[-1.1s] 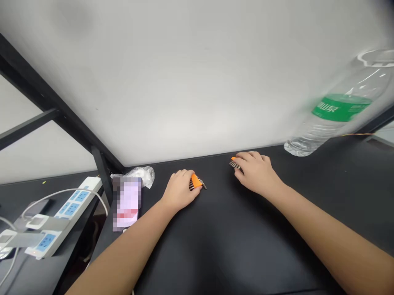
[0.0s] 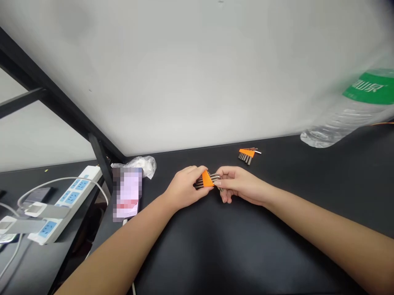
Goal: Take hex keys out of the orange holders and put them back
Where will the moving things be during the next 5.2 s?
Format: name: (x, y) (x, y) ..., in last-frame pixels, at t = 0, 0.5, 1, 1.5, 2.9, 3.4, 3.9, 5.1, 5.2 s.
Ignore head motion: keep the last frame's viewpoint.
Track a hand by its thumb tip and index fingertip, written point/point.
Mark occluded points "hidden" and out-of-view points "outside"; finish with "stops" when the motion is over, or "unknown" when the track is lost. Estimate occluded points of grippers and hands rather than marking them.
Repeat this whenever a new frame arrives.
orange hex key holder: (207, 179) (201, 181) (200, 180) (200, 176) (199, 169) (200, 169) (199, 171) stops
large silver hex key: hidden hidden (214, 186) (214, 186) (214, 186) (214, 186) (211, 183) (212, 171) (211, 171)
left hand: (210, 187)/(208, 175) (203, 189)/(198, 183) (203, 186)/(197, 182) (203, 184)/(197, 179) (202, 175)/(200, 163) (204, 176)/(201, 162) (201, 178)/(202, 164) (197, 180)/(198, 163) (197, 180)/(198, 163)
right hand: (214, 183)/(217, 184) (215, 179)/(224, 186) (226, 171)/(231, 178) (226, 185)/(224, 182) (231, 175)/(239, 181) (223, 189)/(229, 180) (226, 182)/(225, 180) (227, 171)/(226, 176) (227, 172)/(225, 176)

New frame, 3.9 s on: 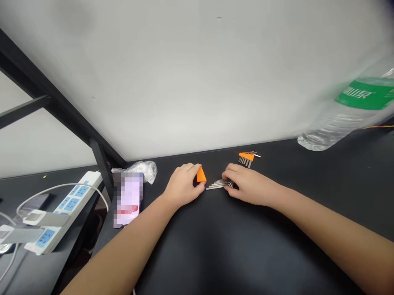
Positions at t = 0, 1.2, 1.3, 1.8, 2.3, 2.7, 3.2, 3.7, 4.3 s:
orange hex key holder: (201, 175) (200, 176) (199, 175) (201, 177) (205, 182) (205, 183) (207, 179) (208, 184) (198, 186)
large silver hex key: (214, 188) (215, 175) (215, 176) (215, 175) (214, 180) (212, 187) (213, 183) (216, 192) (205, 196)
left hand: (203, 182)/(203, 168) (199, 184)/(200, 167) (199, 184)/(199, 167) (202, 185)/(199, 171) (210, 190)/(203, 177) (210, 190)/(208, 179) (213, 189)/(212, 171) (212, 192)/(213, 176) (201, 193)/(201, 177)
right hand: (228, 186)/(226, 184) (229, 175)/(227, 180) (228, 176)/(227, 181) (231, 176)/(227, 179) (229, 183)/(218, 186) (223, 188)/(215, 189) (226, 185)/(216, 186) (221, 189)/(218, 191) (229, 188)/(226, 189)

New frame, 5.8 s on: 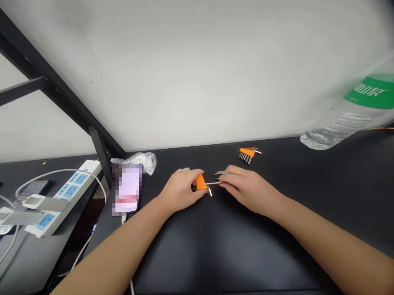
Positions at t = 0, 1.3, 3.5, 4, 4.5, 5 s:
large silver hex key: (209, 191) (209, 192) (217, 194) (210, 188) (210, 189) (212, 191)
thin silver hex key: hidden hidden hidden (222, 173) (222, 172) (216, 180)
right hand: (225, 184)/(221, 187) (229, 189)/(229, 190) unknown

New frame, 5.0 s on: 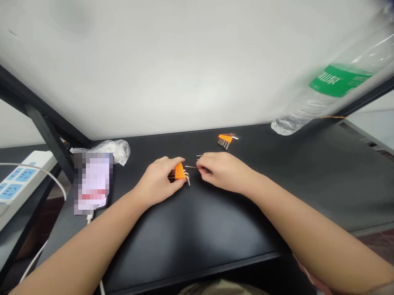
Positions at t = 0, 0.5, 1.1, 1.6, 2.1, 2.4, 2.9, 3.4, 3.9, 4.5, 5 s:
orange hex key holder: (180, 172) (181, 172) (182, 174) (182, 174) (183, 174) (183, 174) (183, 174) (186, 179) (182, 171) stops
small silver hex key: hidden hidden hidden hidden hidden hidden hidden hidden (201, 161) (191, 165) (188, 168)
left hand: (183, 178)/(185, 161) (185, 179)/(186, 162) (185, 180)/(188, 163) (185, 181)/(188, 164) (186, 181)/(189, 164) (186, 180)/(189, 164) (186, 180)/(188, 163) (187, 183)/(192, 173) (185, 179)/(187, 158) (186, 179)/(185, 161) (186, 180)/(187, 164)
right hand: (205, 169)/(204, 172) (204, 169)/(198, 172) (205, 170)/(196, 173) (206, 172)/(196, 177) (207, 172)/(197, 176) (205, 171)/(197, 175) (207, 170)/(198, 173) (199, 178)/(192, 184) (212, 167)/(210, 168) (203, 167)/(196, 170) (202, 170)/(194, 177)

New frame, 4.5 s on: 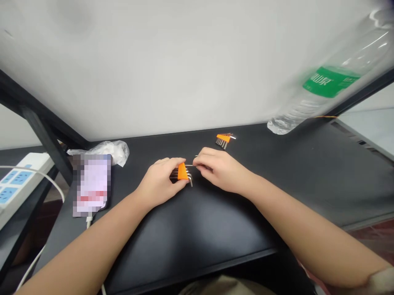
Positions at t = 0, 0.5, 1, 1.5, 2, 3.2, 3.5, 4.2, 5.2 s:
bunch of silver hex keys: hidden hidden hidden (200, 156) (201, 164) hidden hidden hidden hidden
small silver hex key: hidden hidden hidden hidden (200, 166) (191, 166) (191, 167) (194, 169) hidden
left hand: (185, 179)/(185, 162) (185, 180)/(187, 165) (187, 182)/(190, 169) (187, 180)/(187, 162) (187, 181)/(186, 163) (186, 181)/(186, 164) (186, 181)/(187, 164) (188, 181)/(190, 165) (186, 182)/(187, 160)
right hand: (202, 167)/(196, 170) (202, 170)/(194, 177) (194, 171)/(190, 172) (208, 157)/(206, 157) (211, 163)/(211, 165) (203, 169)/(200, 171) (203, 169)/(199, 173) (194, 161)/(195, 160) (212, 165)/(212, 166)

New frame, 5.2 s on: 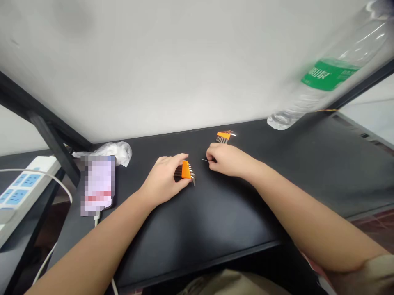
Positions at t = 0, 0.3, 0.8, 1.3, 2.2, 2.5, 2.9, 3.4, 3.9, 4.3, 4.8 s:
orange hex key holder: (186, 170) (186, 170) (178, 162) (185, 168) (182, 167) (172, 156) (168, 138) stops
orange hex key holder: (224, 135) (224, 135) (224, 135) (224, 135) (224, 135) (205, 153) (190, 165) (187, 174) (184, 167) stops
tiny silver hex key: (204, 160) (200, 176) (197, 174) (192, 161) hidden hidden hidden hidden hidden hidden hidden
bunch of silver hex keys: (231, 133) (231, 133) (231, 133) (231, 133) (218, 149) (213, 154) (190, 174) (195, 181) (191, 170) (194, 165) (202, 162)
left hand: (189, 179)/(189, 158) (189, 178)/(187, 163) (182, 169)/(178, 152) (188, 177)/(187, 161) (185, 174)/(186, 157) (173, 162)/(173, 154) (184, 174)/(184, 163) (188, 183)/(182, 172) (186, 175)/(185, 162) (183, 174)/(184, 161) (181, 173)/(183, 161)
right hand: (213, 162)/(214, 163) (207, 165)/(205, 167) (209, 175)/(209, 177) (203, 163)/(202, 167) (230, 134)/(228, 129) (215, 148)/(212, 146) (198, 170)/(192, 165) (192, 180)/(191, 172) (193, 174)/(192, 171) (203, 166)/(202, 165) (209, 162)/(200, 153)

